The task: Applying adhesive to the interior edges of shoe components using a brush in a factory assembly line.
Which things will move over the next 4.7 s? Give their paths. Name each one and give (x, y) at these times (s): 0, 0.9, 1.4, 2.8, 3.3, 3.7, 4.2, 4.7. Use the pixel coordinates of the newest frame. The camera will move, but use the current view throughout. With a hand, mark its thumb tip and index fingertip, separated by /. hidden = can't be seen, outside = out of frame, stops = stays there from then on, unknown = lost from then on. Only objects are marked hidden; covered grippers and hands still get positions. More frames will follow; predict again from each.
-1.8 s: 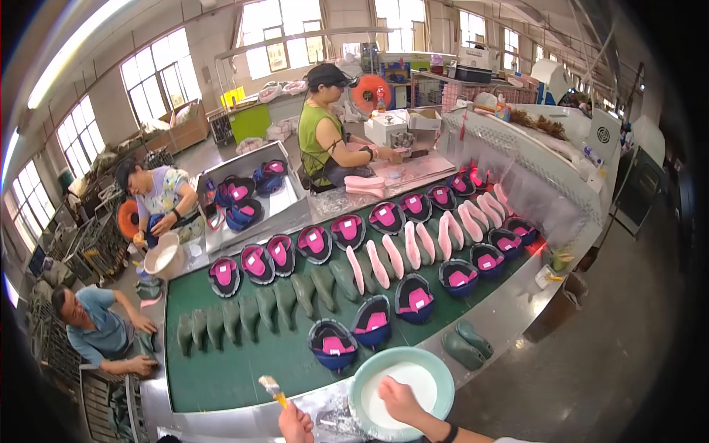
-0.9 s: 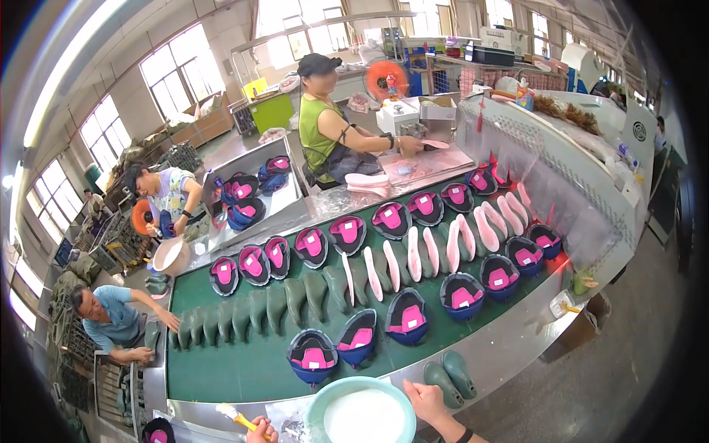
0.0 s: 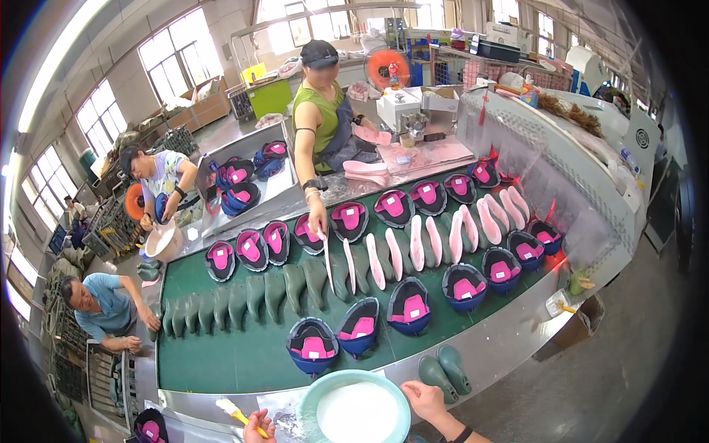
yellow-handled glue brush: (238, 414) (219, 416) (223, 424) (266, 413) (341, 416) (271, 414) (220, 407) (203, 408)
left hand: (255, 417)/(260, 413) (226, 419)/(233, 416) (223, 428)/(233, 425) (273, 411)/(286, 409) (350, 423)/(359, 420) (279, 421)/(294, 421) (152, 425)/(141, 421) (146, 426)/(139, 425)
right hand: (406, 387)/(406, 387) (395, 388)/(393, 392) (386, 401)/(382, 399) (365, 403)/(361, 397) outside/(345, 413) (275, 437)/(279, 398) (218, 419)/(226, 402) (203, 417)/(200, 409)

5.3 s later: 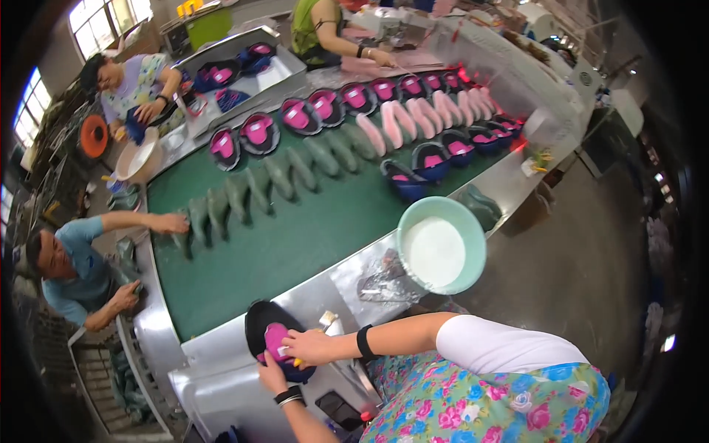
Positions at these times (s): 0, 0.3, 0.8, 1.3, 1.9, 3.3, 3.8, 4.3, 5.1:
yellow-handled glue brush: (314, 341) (319, 339) (324, 332) (483, 217) (458, 235) (468, 211) (442, 233) (425, 250) (416, 190)
navy shoe upper with pink lining: (275, 338) (282, 333) (277, 303) (430, 334) (438, 301) (421, 276) (452, 284) (415, 236) (420, 161)
navy shoe upper with pink lining: hidden hidden hidden (280, 355) (280, 355) (280, 355) (280, 355) (280, 355) (282, 322)
left hand: (265, 353)/(264, 364) (282, 364)/(281, 358) (276, 306)/(277, 299) (416, 353)/(403, 332) (429, 322)/(431, 325) (392, 295)/(386, 286) (418, 294)/(425, 301) (388, 274)/(365, 260) (291, 338)/(275, 346)
right hand: (304, 363)/(291, 354) (308, 361)/(303, 350) (320, 353)/(311, 342) (482, 208)/(479, 212) (460, 239)/(458, 234) (468, 212)/(468, 209) (449, 236)/(443, 230) (433, 271)/(419, 253) (400, 204)/(395, 187)

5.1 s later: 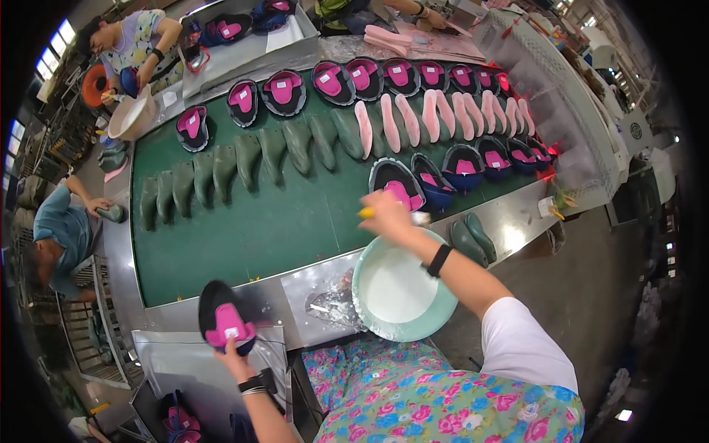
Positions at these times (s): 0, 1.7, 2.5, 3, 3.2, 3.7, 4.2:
yellow-handled glue brush: (388, 215) (395, 298) (414, 290) (362, 315) (412, 306) (354, 275) (385, 191)
navy shoe upper with pink lining: (397, 186) (415, 206) stops
navy shoe upper with pink lining: (225, 319) (369, 342) (344, 331) (368, 361) (365, 357) (323, 258) (373, 188)
left hand: (230, 337)/(218, 338) (340, 352)/(334, 330) (314, 342)/(310, 323) (338, 351)/(348, 362) (330, 352)/(335, 351) (317, 284)/(298, 258) (248, 440)/outside
right hand: (364, 227)/(364, 205) (404, 305)/(401, 295) (411, 290)/(416, 286) (365, 321)/(363, 314) (406, 298)/(412, 301) (354, 293)/(350, 272) (389, 203)/(385, 192)

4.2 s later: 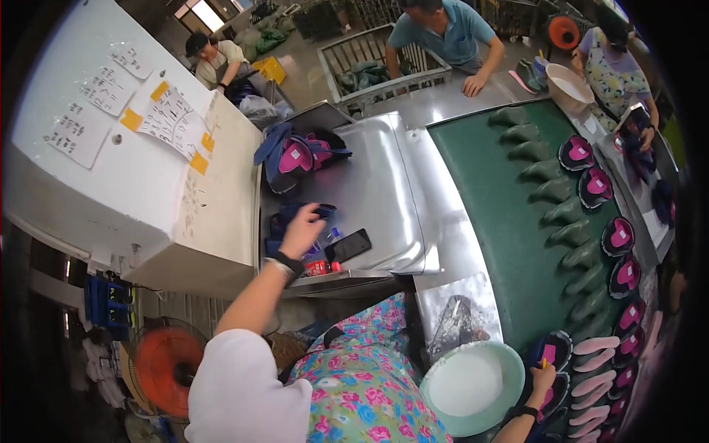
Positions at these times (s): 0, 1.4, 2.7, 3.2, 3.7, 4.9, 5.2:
yellow-handled glue brush: (544, 363) (516, 283) (451, 232) (447, 237) (459, 225) (443, 170) (430, 210)
navy shoe upper with pink lining: (549, 352) hidden hidden hidden (551, 401) stops
navy shoe upper with pink lining: hidden hidden (308, 231) (303, 233) (375, 167) (433, 165) (416, 187)
navy shoe upper with pink lining: hidden (334, 142) (436, 217) (435, 220) (431, 224) (426, 232) (426, 232)
navy shoe upper with pink lining: hidden (306, 177) (372, 243) stops
left hand: (321, 225)/(314, 207) (287, 154)/(303, 137) (285, 230)/(282, 241) (291, 246)/(283, 248) (355, 175)/(349, 169) (408, 181)/(404, 164) (399, 201)/(422, 162)
right hand: (533, 368)/(543, 364) (506, 280)/(512, 277) (443, 230)/(448, 222) (442, 233)/(447, 230) (452, 219)/(466, 214) (430, 172)/(438, 172) (409, 210)/(418, 210)

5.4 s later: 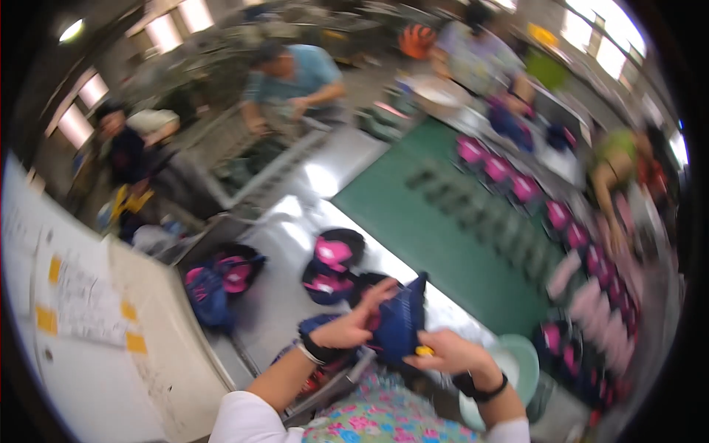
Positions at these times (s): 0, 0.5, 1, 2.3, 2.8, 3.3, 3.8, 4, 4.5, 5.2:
yellow-handled glue brush: (424, 351) (529, 396) (507, 386) (521, 377) (508, 356) (471, 339) (541, 367) (522, 356) (542, 333) (431, 325)
navy shoe upper with pink lining: (399, 319) (451, 436) (458, 410) (473, 360) (446, 354) (425, 371) (462, 358) (498, 337) (543, 312) (549, 329)
navy shoe upper with pink lining: (369, 292) (369, 292) (369, 292) (369, 292) (369, 292) (369, 292) (369, 292) (369, 292) (358, 295) (430, 295)
left hand: (375, 338)/(393, 281) (429, 437)/(439, 417) (436, 415)/(437, 397) (458, 359)/(452, 340) (430, 343)/(431, 333) (426, 337)/(434, 339) (447, 345)/(452, 340) (467, 336)/(473, 327) (360, 304)/(341, 286) (410, 331)/(421, 319)
right hand: (409, 362)/(410, 350) (531, 388)/(528, 391) (506, 388)/(508, 383) (522, 377)/(521, 377) (504, 356)/(507, 356) (470, 347)/(471, 335) (540, 349)/(534, 353) (517, 361)/(520, 350) (535, 336)/(538, 329) (434, 334)/(432, 312)

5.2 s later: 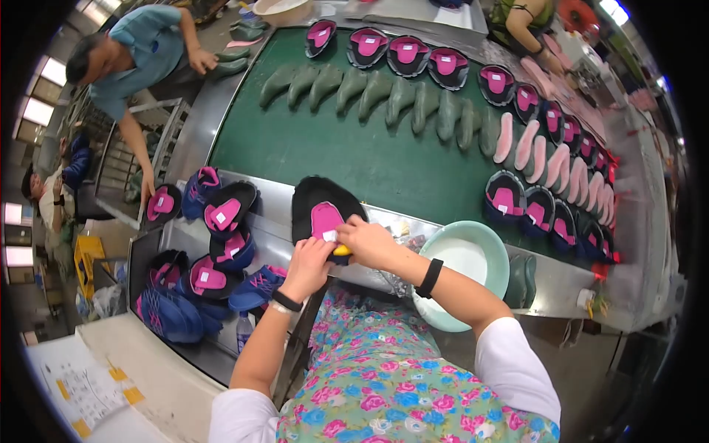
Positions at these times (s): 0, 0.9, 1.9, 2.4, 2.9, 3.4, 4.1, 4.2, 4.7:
yellow-handled glue brush: (343, 250) (471, 280) (476, 294) (476, 289) (413, 299) (496, 279) (490, 197) (495, 200) (361, 199)
navy shoe upper with pink lining: (328, 218) (371, 347) (431, 296) (427, 279) (417, 321) (432, 304) (493, 185) (488, 196) (483, 190)
navy shoe upper with pink lining: (233, 248) (233, 248) (233, 248) (233, 248) (233, 248) (233, 248) (233, 248) (233, 248) (276, 182)
left hand: (328, 263)/(332, 246) (351, 357)/(363, 341) (392, 300)/(389, 274) (385, 272)/(387, 260) (389, 292)/(400, 285) (391, 283)/(397, 276) (267, 228)/(266, 229) (245, 232)/(250, 237) (268, 216)/(266, 210)
right hand: (351, 258)/(337, 236) (467, 278)/(468, 276) (473, 292)/(476, 291) (475, 289)/(478, 288) (421, 309)/(414, 297) (495, 265)/(489, 272) (485, 212)/(490, 202) (490, 212)/(494, 200) (336, 204)/(347, 199)

